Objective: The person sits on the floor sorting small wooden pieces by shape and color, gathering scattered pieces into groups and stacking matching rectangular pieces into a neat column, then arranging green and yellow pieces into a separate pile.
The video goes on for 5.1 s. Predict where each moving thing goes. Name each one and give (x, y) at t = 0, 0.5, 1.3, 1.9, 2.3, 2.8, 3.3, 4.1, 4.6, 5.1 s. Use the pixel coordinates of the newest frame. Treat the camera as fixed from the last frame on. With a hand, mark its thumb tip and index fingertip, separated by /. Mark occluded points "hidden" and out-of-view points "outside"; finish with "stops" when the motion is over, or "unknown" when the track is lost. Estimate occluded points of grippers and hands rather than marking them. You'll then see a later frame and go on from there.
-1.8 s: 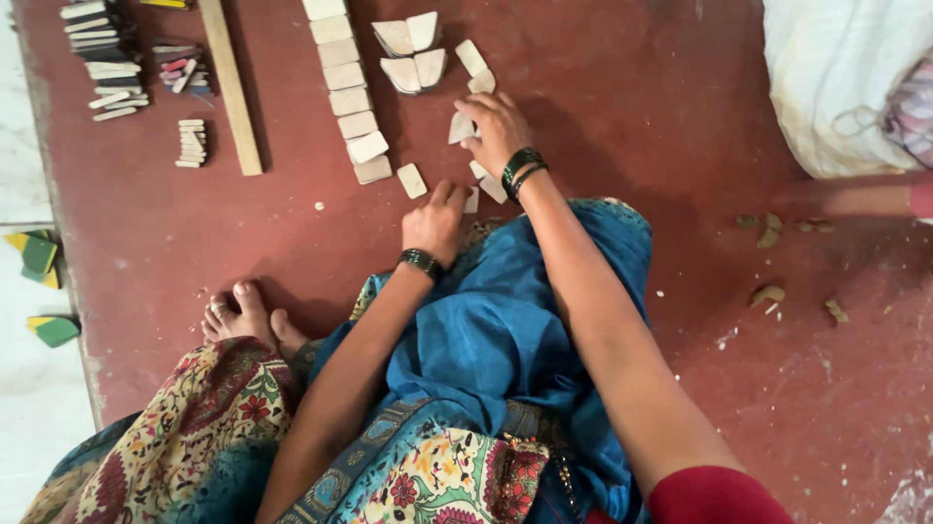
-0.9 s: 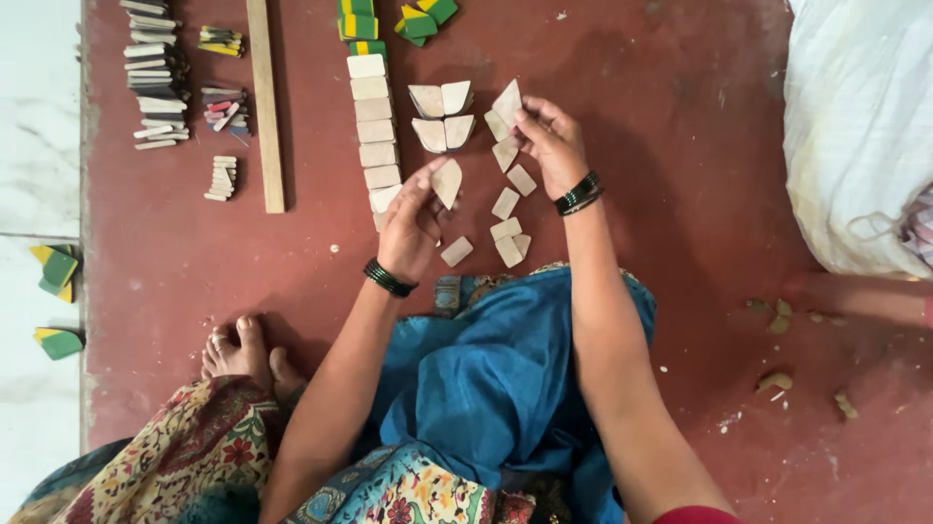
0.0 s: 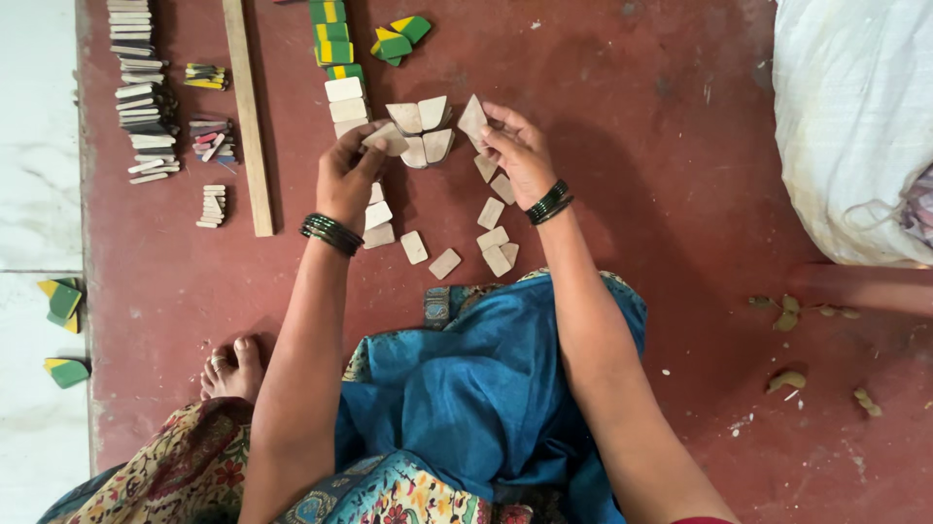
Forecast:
curved wooden wedge piece: (386, 140) (415, 141) (419, 137) (419, 137) (411, 131) (409, 122) (401, 107) (405, 112) (407, 115) (411, 119)
curved wooden wedge piece: (474, 122) (466, 121) (461, 141) (462, 141) (460, 126) (465, 116) (457, 111) (433, 116) stops
left hand: (386, 142)/(387, 125) (409, 135)/(402, 113) (412, 137)/(409, 119) (414, 139)/(414, 127) (416, 141)/(401, 130) (412, 134)/(387, 107) (395, 108)/(383, 88) (428, 65)/(427, 62) (382, 118)/(413, 68) (390, 113)/(426, 77)
right hand: (486, 130)/(483, 108) (470, 138)/(470, 94) (494, 132)/(472, 119) (471, 141)/(466, 114) (476, 144)/(477, 131) (474, 131)/(469, 117) (462, 118)/(468, 85) (450, 107)/(453, 78) (474, 121)/(459, 75) (467, 121)/(454, 82)

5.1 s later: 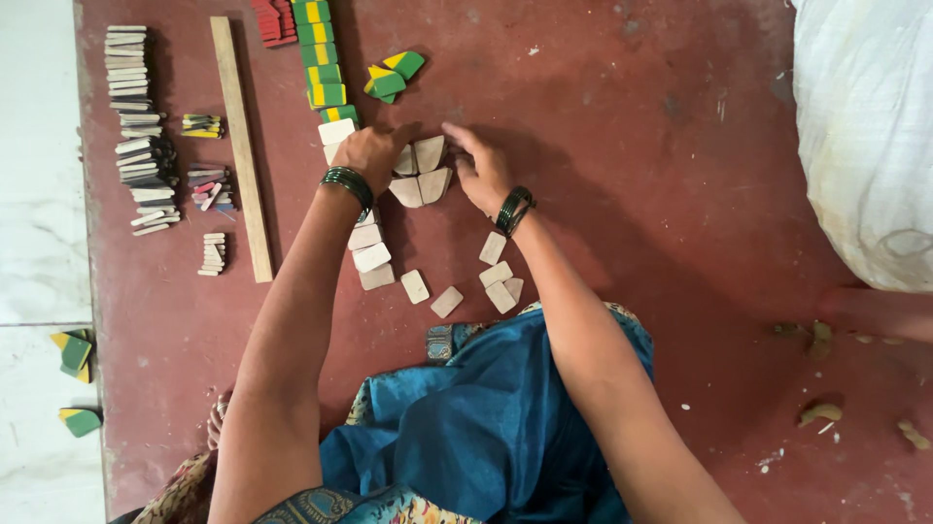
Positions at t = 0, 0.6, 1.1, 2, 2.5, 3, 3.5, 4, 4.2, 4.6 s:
curved wooden wedge piece: (484, 200) (484, 200) (484, 200) (476, 205) (490, 206) (493, 220) (473, 192) (449, 186) (446, 184) (436, 183)
curved wooden wedge piece: (515, 288) (515, 288) (515, 288) (515, 288) (482, 303) (475, 309) (441, 265) (404, 220) (398, 202) (396, 194)
rectangular wooden tile: (496, 274) (496, 274) (496, 274) (496, 274) (462, 281) (446, 278) stops
rectangular wooden tile: (500, 297) (500, 297) (500, 297) (500, 297) (456, 299) (440, 296) (438, 305) stops
left hand: (383, 157)/(417, 119) (368, 140)/(395, 91) (429, 256)/(423, 250) (479, 376)/(481, 366) (486, 343)/(461, 301) (471, 327)/(463, 302) (426, 267)/(416, 270) (387, 228)/(381, 221) (386, 215)/(371, 208) (397, 211)/(368, 184)
right hand: (462, 160)/(446, 123) (462, 155)/(450, 129) (490, 146)/(477, 133) (464, 225)/(491, 200) (474, 221)/(492, 209) (483, 233)/(483, 218) (477, 209)/(475, 176) (453, 190)/(452, 173) (450, 189)/(458, 169) (444, 186)/(453, 167)

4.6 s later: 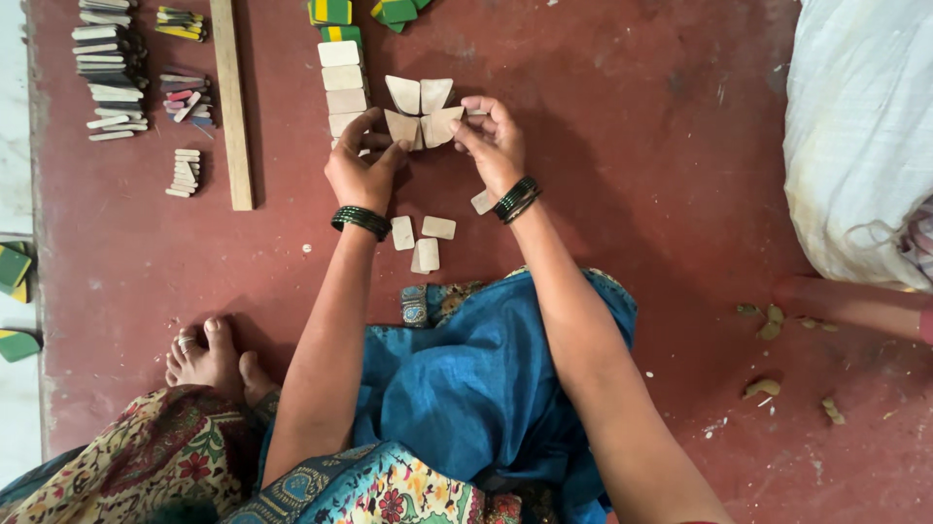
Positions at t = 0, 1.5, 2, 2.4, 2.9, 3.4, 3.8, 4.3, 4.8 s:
rectangular wooden tile: (513, 182) (513, 182) (513, 182) (513, 182) (513, 182) (513, 182) (513, 182) (501, 195) (358, 232)
left hand: (403, 145)/(375, 111) (412, 148)/(383, 94) (377, 127)/(371, 78) (463, 44)/(449, 49) (476, 48)/(434, 92) (454, 25)/(452, 18) (425, 264)/(425, 258) (399, 304)/(396, 282) (354, 258)/(280, 210)
right hand: (454, 126)/(464, 107) (448, 136)/(448, 99) (466, 116)/(469, 85) (492, 106)/(491, 76) (505, 96)/(500, 70) (529, 89)/(524, 65) (515, 169)/(522, 150) (495, 215)/(496, 190) (365, 252)/(329, 202)

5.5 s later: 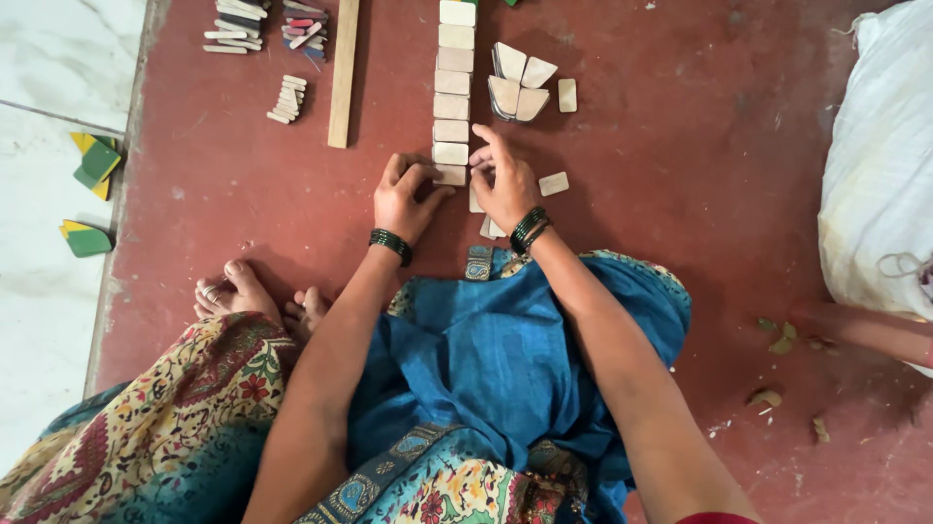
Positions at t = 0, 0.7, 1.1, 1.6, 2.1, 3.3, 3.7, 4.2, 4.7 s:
rectangular wooden tile: (553, 183) (558, 181) (467, 180) (450, 175) (450, 175) hidden hidden hidden hidden
rectangular wooden tile: (497, 229) (497, 229) (497, 229) (497, 229) (497, 229) (498, 226) (492, 182) (447, 153) (451, 155)
rectangular wooden tile: (475, 199) (475, 199) (475, 199) (475, 199) (491, 188) (452, 174) stops
left hand: (450, 188)/(435, 175) (456, 191)/(443, 171) (454, 194)/(426, 151) (457, 188)/(425, 147) (458, 192)/(426, 145) (457, 188)/(429, 144) (459, 196)/(421, 138) stops
right hand: (476, 173)/(477, 127) (561, 198)/(572, 178) (473, 194)/(479, 173) (494, 185)/(508, 166) (489, 202)/(507, 192) (504, 224)/(491, 206) (498, 198)/(508, 173) (456, 148)/(476, 123) (540, 193)/(553, 176)

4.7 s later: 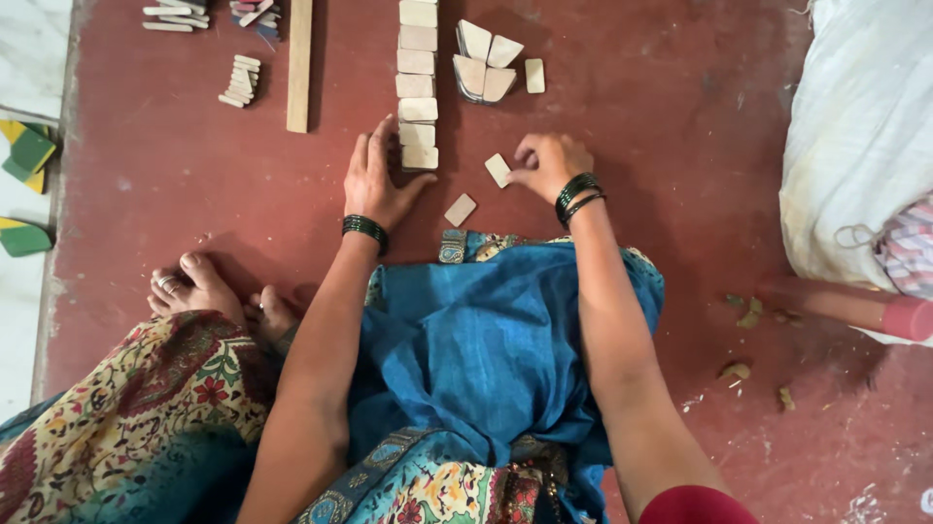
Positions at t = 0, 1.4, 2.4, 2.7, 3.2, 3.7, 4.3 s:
rectangular wooden tile: (535, 76) (535, 76) (535, 76) (535, 76) (535, 72) (540, 82) (422, 154)
rectangular wooden tile: (499, 170) (423, 131) stops
left hand: (432, 178)/(390, 114) (418, 109)/(362, 37) (405, 165)/(367, 106) (430, 171)/(380, 108) (438, 179)/(425, 150) (439, 182)/(422, 147) (415, 188)/(373, 111)
right hand: (510, 174)/(523, 157) (442, 135)/(449, 112) (432, 140)/(436, 117) (463, 102)/(467, 92) (528, 100)/(531, 84) (539, 96)/(559, 82) (429, 169)/(435, 134)

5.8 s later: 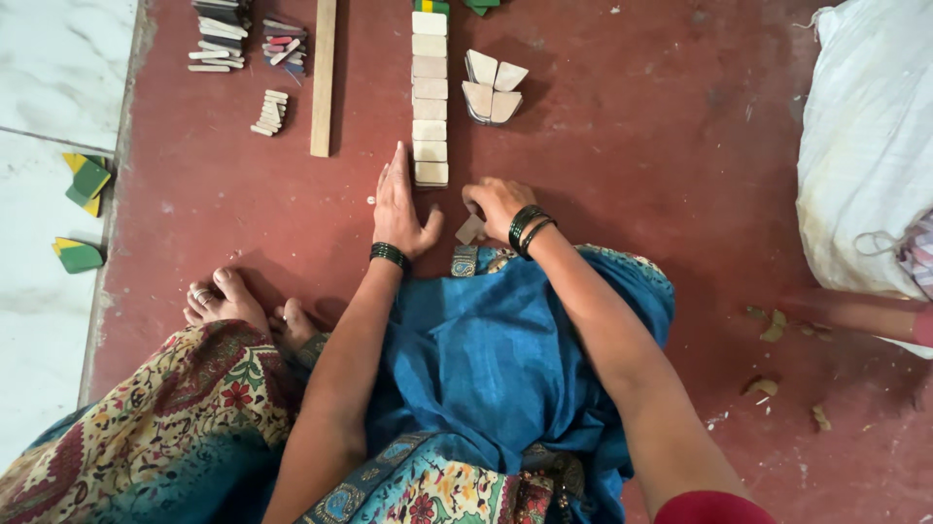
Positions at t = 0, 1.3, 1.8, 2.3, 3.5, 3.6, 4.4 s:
rectangular wooden tile: (432, 173) (432, 173) (432, 173) (432, 173) (426, 220) (427, 228) (424, 231)
rectangular wooden tile: (430, 151) (430, 151) (430, 151) (430, 151) (426, 198) (427, 206) (425, 210)
rectangular wooden tile: (469, 229) (496, 118) (468, 138) (464, 134) (466, 146) (468, 147) (518, 189)
column of stacked wooden tiles: (430, 99) (430, 99) (430, 99) (433, 97) (432, 143) (432, 152) (428, 157)
left hand: (435, 209)/(396, 146) outside outside outside (439, 75)/(417, 59) (440, 86)/(420, 70) (340, 127)/(358, 84)
right hand: (482, 225)/(476, 209) (494, 130)/(505, 148) (471, 154)/(500, 160) (466, 149)/(497, 153) (469, 164)/(500, 164) (471, 163)/(497, 167) (501, 191)/(527, 199)

